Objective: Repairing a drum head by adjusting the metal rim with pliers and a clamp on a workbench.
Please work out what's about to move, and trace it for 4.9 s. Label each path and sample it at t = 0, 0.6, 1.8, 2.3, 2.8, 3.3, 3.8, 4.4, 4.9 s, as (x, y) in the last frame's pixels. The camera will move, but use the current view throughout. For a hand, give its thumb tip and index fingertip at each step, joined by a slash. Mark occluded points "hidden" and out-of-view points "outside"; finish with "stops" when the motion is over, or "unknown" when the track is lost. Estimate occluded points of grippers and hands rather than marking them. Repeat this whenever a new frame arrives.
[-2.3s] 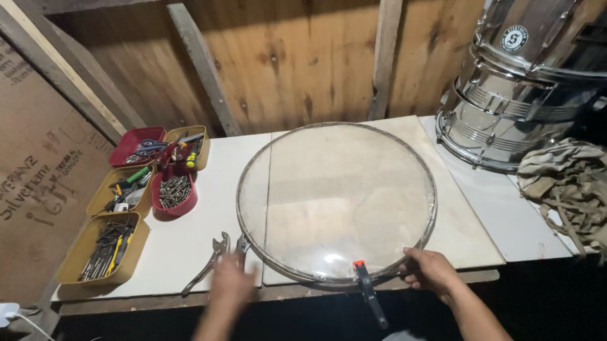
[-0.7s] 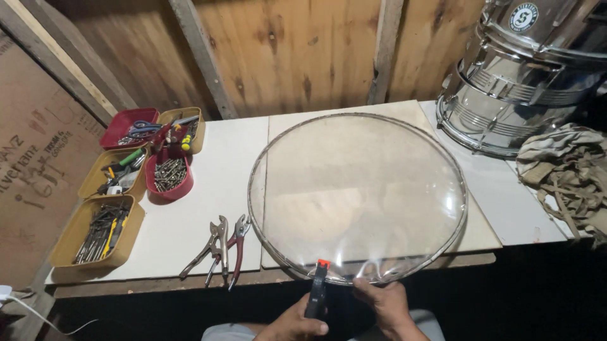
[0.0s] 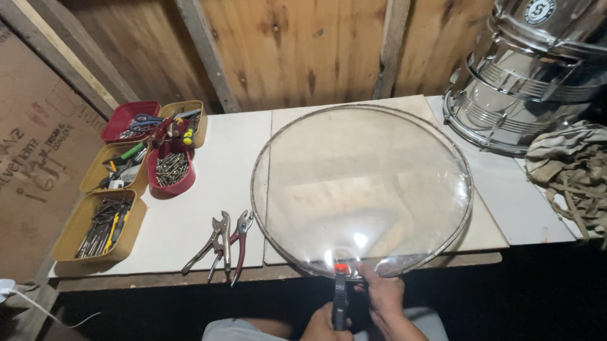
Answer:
clear drum head with metal rim: (361, 192) (364, 190) (375, 188) (346, 184) (352, 172) (357, 171) (356, 171) stops
black spring clamp with orange tips: (340, 296) (355, 297) (386, 293) (422, 268) (422, 233) stops
silver locking pliers: (216, 241) (216, 241) (216, 241) (216, 241) (216, 241) (217, 236) (211, 235) (248, 282) (320, 288)
left hand: (348, 332)/(351, 312) (372, 328)/(364, 321) (314, 277)/(319, 282) (315, 251)/(316, 255) (341, 255)/(341, 256) (250, 255)/(215, 236) (225, 251)/(219, 260) (273, 318)/(268, 281) (329, 316)/(324, 283)
right hand: (359, 263)/(363, 271) (360, 259)/(366, 274) (387, 257)/(387, 274) (408, 233)/(404, 254) (400, 288)/(406, 295) (361, 252)/(358, 256) (343, 248)/(356, 246) (363, 246)/(369, 247) (339, 242)/(354, 250)

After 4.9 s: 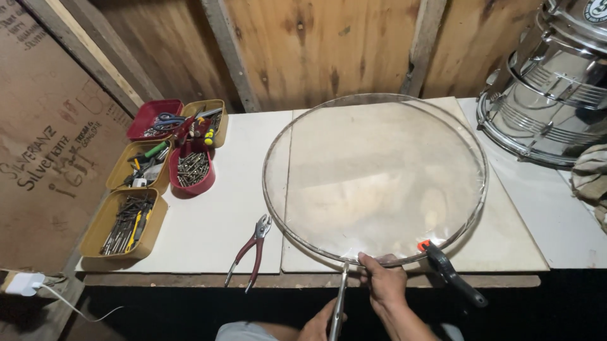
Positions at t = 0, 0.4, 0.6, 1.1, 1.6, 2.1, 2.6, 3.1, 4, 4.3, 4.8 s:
clear drum head with metal rim: (376, 179) (375, 179) (376, 180) (377, 180) (377, 180) (373, 184) (375, 185) (377, 185) (377, 197) stops
silver locking pliers: (339, 303) (349, 301) (350, 300) (353, 301) (355, 301) (352, 303) (354, 298) (359, 293) (342, 298) stops
red-handled pliers: (251, 247) (251, 247) (251, 247) (251, 247) (251, 247) (251, 247) (251, 247) (255, 247) (310, 303) stops
left hand: (347, 330)/(342, 293) outside/(355, 294) (355, 340)/(354, 293) outside/(357, 319) (359, 333)/(359, 324) (359, 336)/(356, 327) (353, 317)/(345, 328) (277, 263)/(253, 243) (306, 333)/(311, 318) (311, 333)/(319, 307) (309, 331)/(319, 306)
right hand: (360, 253)/(375, 263) (360, 253)/(377, 267) (360, 253)/(375, 267) (361, 252)/(380, 266) (360, 253)/(370, 265) (384, 312)/(381, 302) outside/(331, 339) (347, 333)/(342, 334) (326, 334)/(320, 339) (322, 335)/(313, 340) (326, 337)/outside

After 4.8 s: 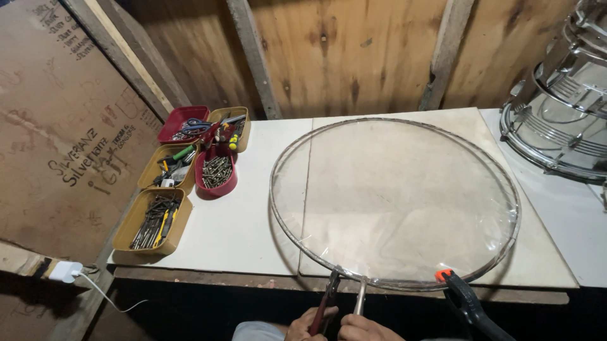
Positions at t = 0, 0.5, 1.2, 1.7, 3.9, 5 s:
left hand: (325, 333)/(335, 309) (326, 336)/(336, 309) (321, 327)/(330, 312) (329, 324)/(333, 307) (323, 338)/(325, 333) (311, 338)/(306, 340)

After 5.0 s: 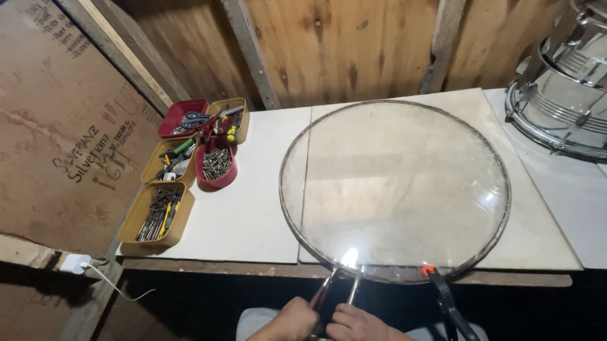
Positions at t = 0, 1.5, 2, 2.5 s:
red-handled pliers: (322, 292) (330, 295) (337, 295) (338, 296)
left hand: (313, 325)/(309, 327) (323, 323)/(325, 326) (326, 325)/(329, 327) (328, 323)/(334, 322)

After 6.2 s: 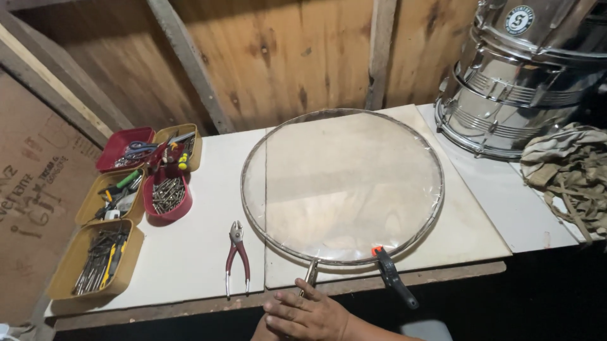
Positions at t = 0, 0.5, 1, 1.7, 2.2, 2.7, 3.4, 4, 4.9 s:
clear drum head with metal rim: (342, 187) (341, 187) (340, 188) (329, 191) (325, 193) (325, 196) (329, 197) (331, 196) (351, 187)
black spring clamp with orange tips: (392, 277) (392, 277) (392, 277) (368, 305) (344, 302) (321, 305) (340, 302) (354, 299) (426, 268)
silver locking pliers: (308, 281) (302, 292) (298, 300) (237, 258) (225, 261) stops
right hand: (273, 331)/(266, 319) (305, 327)/(303, 310) (436, 288)/(424, 291) (358, 300)/(351, 307) (350, 305)/(337, 301) (350, 280)/(360, 263) (347, 263)/(360, 267) (351, 257)/(361, 269) (423, 229)/(421, 246)

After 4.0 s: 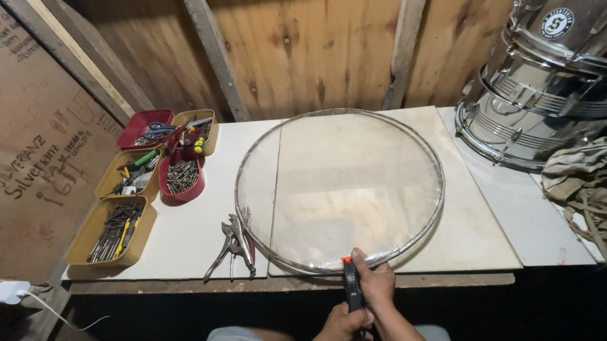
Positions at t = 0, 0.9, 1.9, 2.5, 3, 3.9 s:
clear drum head with metal rim: (340, 190) (360, 183) (363, 182) (365, 184) (367, 184) (370, 183)
black spring clamp with orange tips: (353, 288) (427, 266) stops
silver locking pliers: (233, 244) (233, 244) (205, 237) (330, 302) (336, 300) (334, 297)
left hand: (368, 316)/(372, 318) (310, 297)/(309, 290) (207, 239)/(214, 240) (333, 326)/(331, 296) (347, 334)/(339, 292) (335, 339)/(339, 325)
right hand: (354, 252)/(364, 265) (429, 230)/(426, 247) (345, 255)/(355, 259) (345, 252)/(368, 259) (348, 251)/(367, 261) (346, 253)/(363, 263)

